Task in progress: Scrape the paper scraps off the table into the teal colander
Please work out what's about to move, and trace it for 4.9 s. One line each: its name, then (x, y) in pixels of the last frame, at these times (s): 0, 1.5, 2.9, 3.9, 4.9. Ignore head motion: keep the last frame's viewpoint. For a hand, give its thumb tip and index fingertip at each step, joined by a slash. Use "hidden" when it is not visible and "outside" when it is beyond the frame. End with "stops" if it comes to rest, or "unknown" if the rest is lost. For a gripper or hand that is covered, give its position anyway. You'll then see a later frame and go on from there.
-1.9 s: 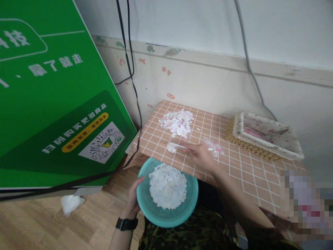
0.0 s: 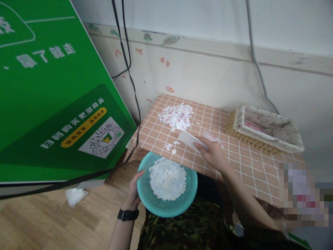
teal colander: (167, 184) (169, 185) (167, 191) stops
white scraper card: (190, 141) (185, 148) (181, 146) (186, 142) (186, 144)
small clump of paper scraps: (171, 147) (178, 145) (169, 157) stops
left hand: (146, 172)/(149, 170) (148, 175)/(150, 174) (144, 183)/(146, 182) (144, 181)/(148, 180) (142, 179)/(144, 178)
right hand: (198, 144)/(193, 140) (196, 154)/(187, 144) (190, 150)/(183, 143) (192, 144)/(187, 137) (193, 149)/(188, 141)

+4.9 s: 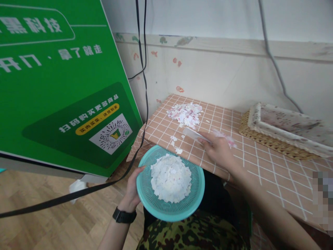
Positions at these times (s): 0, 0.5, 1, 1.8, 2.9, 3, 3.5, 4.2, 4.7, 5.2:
white scraper card: (195, 135) (186, 135) (185, 140) (193, 123) (177, 154) (186, 142) (208, 134) (210, 132) (208, 131) (201, 129)
right hand: (203, 140)/(197, 133) (194, 139)/(187, 132) (196, 143)/(189, 136) (201, 123)/(194, 118) (191, 157)/(181, 150) (199, 148)/(191, 141) (217, 136)/(210, 129) (217, 134)/(212, 128) (215, 133)/(211, 127) (208, 131)/(204, 124)

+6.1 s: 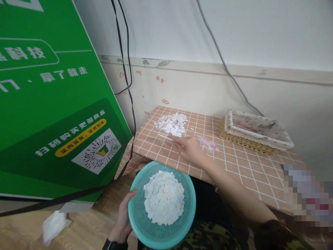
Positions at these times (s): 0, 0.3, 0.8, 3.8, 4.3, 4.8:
teal colander: (162, 204) (164, 211) (165, 205) hidden hidden (168, 205)
white scraper card: (168, 138) (153, 146) (197, 144) hidden hidden (190, 146)
left hand: (139, 192)/(143, 191) (143, 195)/(146, 194) (146, 193)/(149, 191) unknown
right hand: (175, 145)/(168, 138) (155, 157)/(149, 150) (202, 156)/(196, 143) unknown

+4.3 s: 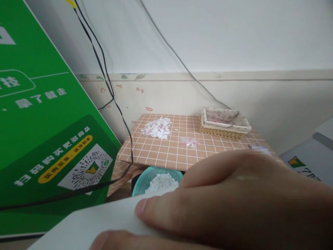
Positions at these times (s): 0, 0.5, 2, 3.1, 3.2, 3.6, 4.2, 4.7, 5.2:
teal colander: hidden (163, 203) (177, 201) (177, 201) (174, 201) (168, 201) (164, 198) stops
white scraper card: hidden (166, 143) (175, 134) (164, 135) (161, 135) (158, 136) (154, 139) (161, 145) (163, 143)
small clump of paper scraps: hidden hidden hidden (150, 140) (149, 141) (148, 142) (146, 146) (144, 150) (144, 150)

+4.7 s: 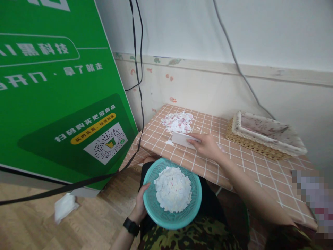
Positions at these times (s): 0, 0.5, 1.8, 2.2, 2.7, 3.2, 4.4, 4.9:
white scraper card: (183, 140) (185, 139) (189, 137) (175, 133) (188, 141) (183, 140) (186, 135) (177, 143)
right hand: (190, 139)/(186, 135) (192, 138)/(188, 134) (194, 139)/(192, 133) (182, 135)/(178, 131) (194, 143)/(188, 142) (191, 142)/(186, 138) (191, 137)/(188, 132) (187, 148)/(181, 143)

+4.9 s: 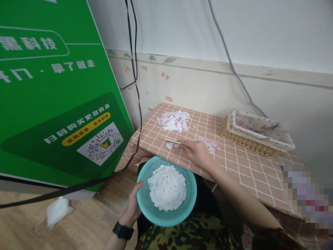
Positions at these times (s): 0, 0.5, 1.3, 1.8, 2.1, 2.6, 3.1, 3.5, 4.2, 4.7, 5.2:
teal colander: (166, 191) (165, 187) (164, 186) (163, 185) (164, 186) (167, 192) stops
white scraper card: (174, 142) (183, 146) (179, 151) (172, 159) (185, 133) (176, 126) (176, 134) (175, 135) (180, 137) (186, 141) (191, 138)
small clump of paper scraps: hidden hidden hidden hidden hidden (168, 131) (166, 135) (167, 138) (170, 144) (173, 141) (179, 138)
left hand: (146, 183)/(149, 182) (143, 179)/(148, 176) (142, 176)/(146, 174) (142, 177)/(145, 174) (144, 179)/(147, 177) (147, 184)/(150, 183) stops
right hand: (183, 146)/(177, 142) (192, 151)/(187, 146) (189, 158)/(182, 152) (186, 166)/(179, 159) (192, 136)/(189, 131) (182, 126)/(179, 123) (183, 132)/(179, 129) (182, 132)/(178, 130) (187, 137)/(182, 134) (191, 138)/(189, 135) (195, 135)/(194, 134)

